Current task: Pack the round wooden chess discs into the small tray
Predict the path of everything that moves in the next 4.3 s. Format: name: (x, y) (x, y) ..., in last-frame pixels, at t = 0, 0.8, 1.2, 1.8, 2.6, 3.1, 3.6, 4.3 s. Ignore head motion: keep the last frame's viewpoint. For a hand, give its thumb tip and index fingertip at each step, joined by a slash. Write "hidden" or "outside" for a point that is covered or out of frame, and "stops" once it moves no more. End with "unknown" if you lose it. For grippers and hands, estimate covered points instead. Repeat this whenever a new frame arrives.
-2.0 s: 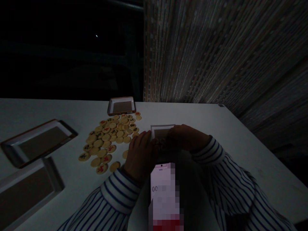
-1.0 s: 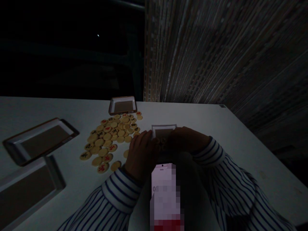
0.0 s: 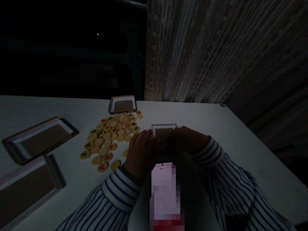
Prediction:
left hand: (155, 146)/(157, 139) (155, 146)/(155, 139) (155, 146)/(156, 139) (156, 146)/(156, 139) (151, 143)/(152, 137) (140, 137)/(142, 139) (120, 147)/(123, 142) (64, 143)/(74, 135)
right hand: (170, 143)/(170, 144) (176, 144)/(175, 144) (176, 143)/(177, 143) (172, 143)/(172, 141) (174, 139)/(173, 139) (169, 129)/(170, 130) (171, 127)/(167, 124) (135, 141)/(137, 142)

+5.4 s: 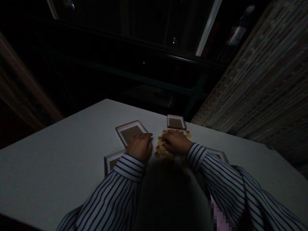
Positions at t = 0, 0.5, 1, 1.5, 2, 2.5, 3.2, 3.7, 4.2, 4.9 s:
wooden chess disc with red character: hidden (163, 138) (160, 138) (152, 144) stops
wooden chess disc with red character: hidden hidden hidden hidden hidden hidden (161, 137) (160, 138) (155, 146) hidden
left hand: (150, 142)/(153, 136) (159, 142)/(159, 133) (162, 142)/(161, 136) (153, 145)/(152, 145) (153, 145)/(151, 146) (153, 145)/(152, 144) (155, 142)/(155, 134) (161, 142)/(160, 136) (156, 147)/(157, 144) unknown
right hand: (165, 144)/(164, 142) (165, 136)/(164, 136) (162, 136)/(161, 139) (166, 139)/(164, 141) (163, 143)/(160, 142) (162, 146)/(160, 144) (162, 137)/(161, 137) (161, 136)/(160, 137) (167, 141)/(165, 142) (170, 147)/(168, 148)

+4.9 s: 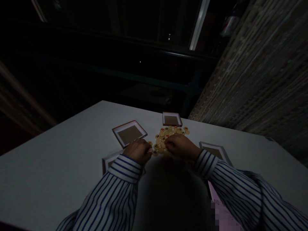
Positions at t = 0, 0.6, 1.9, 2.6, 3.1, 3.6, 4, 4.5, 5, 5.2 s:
large grey-white cardboard tray: (109, 164) (109, 164) (109, 164) (109, 164) (109, 164) (109, 164) (109, 164) (109, 175) (112, 156) (111, 150)
brown-edged cardboard lid: (129, 133) (129, 133) (129, 133) (129, 133) (129, 133) (129, 133) (129, 133) (129, 133) (132, 129) (133, 126)
wooden chess disc with red character: hidden hidden (162, 144) (155, 159) stops
right hand: (168, 145)/(166, 146) (166, 149)/(163, 147) (165, 141)/(163, 142) (198, 132)/(194, 133) (195, 136)/(192, 138) (184, 143)/(181, 144) (181, 146)/(178, 147) (170, 148)/(167, 148) (177, 146)/(174, 146) (180, 147)/(176, 146)

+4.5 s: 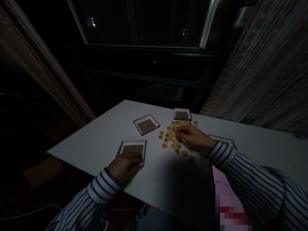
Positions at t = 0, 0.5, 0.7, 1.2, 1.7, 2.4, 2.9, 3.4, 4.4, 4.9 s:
large grey-white cardboard tray: (131, 153) (133, 140) (133, 135) stops
brown-edged cardboard lid: (146, 124) (148, 121) (149, 119) stops
left hand: (141, 166)/(143, 163) (143, 150)/(143, 151) (142, 145)/(142, 147) (167, 131)/(168, 129) (171, 135)/(172, 133) (175, 138)/(176, 137) (174, 137)/(175, 136) (170, 134)/(171, 132) (165, 131)/(166, 129) (167, 131)/(168, 130)
right hand: (177, 135)/(175, 135) (184, 134)/(181, 134) (187, 135)/(183, 134) (191, 144)/(188, 143) (193, 147)/(189, 144) (191, 147)/(187, 144) (194, 135)/(187, 133) (190, 143)/(189, 142) (180, 134)/(179, 134) (177, 133)/(176, 131)

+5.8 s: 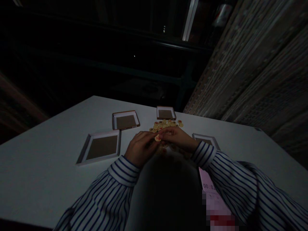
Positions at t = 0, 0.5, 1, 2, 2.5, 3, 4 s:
wooden chess disc with red character: (158, 137) (151, 151) (151, 156) (151, 157) hidden hidden hidden
wooden chess disc with red character: hidden hidden hidden hidden hidden (160, 141) (146, 151)
left hand: (158, 143)/(159, 135) (153, 154)/(154, 148) (152, 159)/(152, 154) (143, 156)/(148, 149) (148, 159)/(152, 154) (154, 154)/(156, 146) (147, 152)/(147, 149)
right hand: (158, 137)/(157, 136) (167, 140)/(166, 141) (171, 142)/(169, 142) (159, 153)/(157, 149) (157, 153)/(155, 152) (160, 140)/(160, 139) (163, 143)/(162, 143)

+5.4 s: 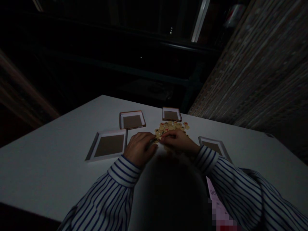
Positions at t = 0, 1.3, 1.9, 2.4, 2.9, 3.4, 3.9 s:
left hand: (155, 145)/(156, 138) (160, 150)/(159, 145) (165, 128)/(164, 128) (161, 129)/(161, 128) (163, 131)/(164, 130) stops
right hand: (161, 140)/(160, 141) (188, 137)/(184, 140) (191, 141)/(186, 140) (178, 140)/(175, 140) (176, 137)/(177, 138) (178, 130)/(176, 131) (184, 129)/(182, 126)

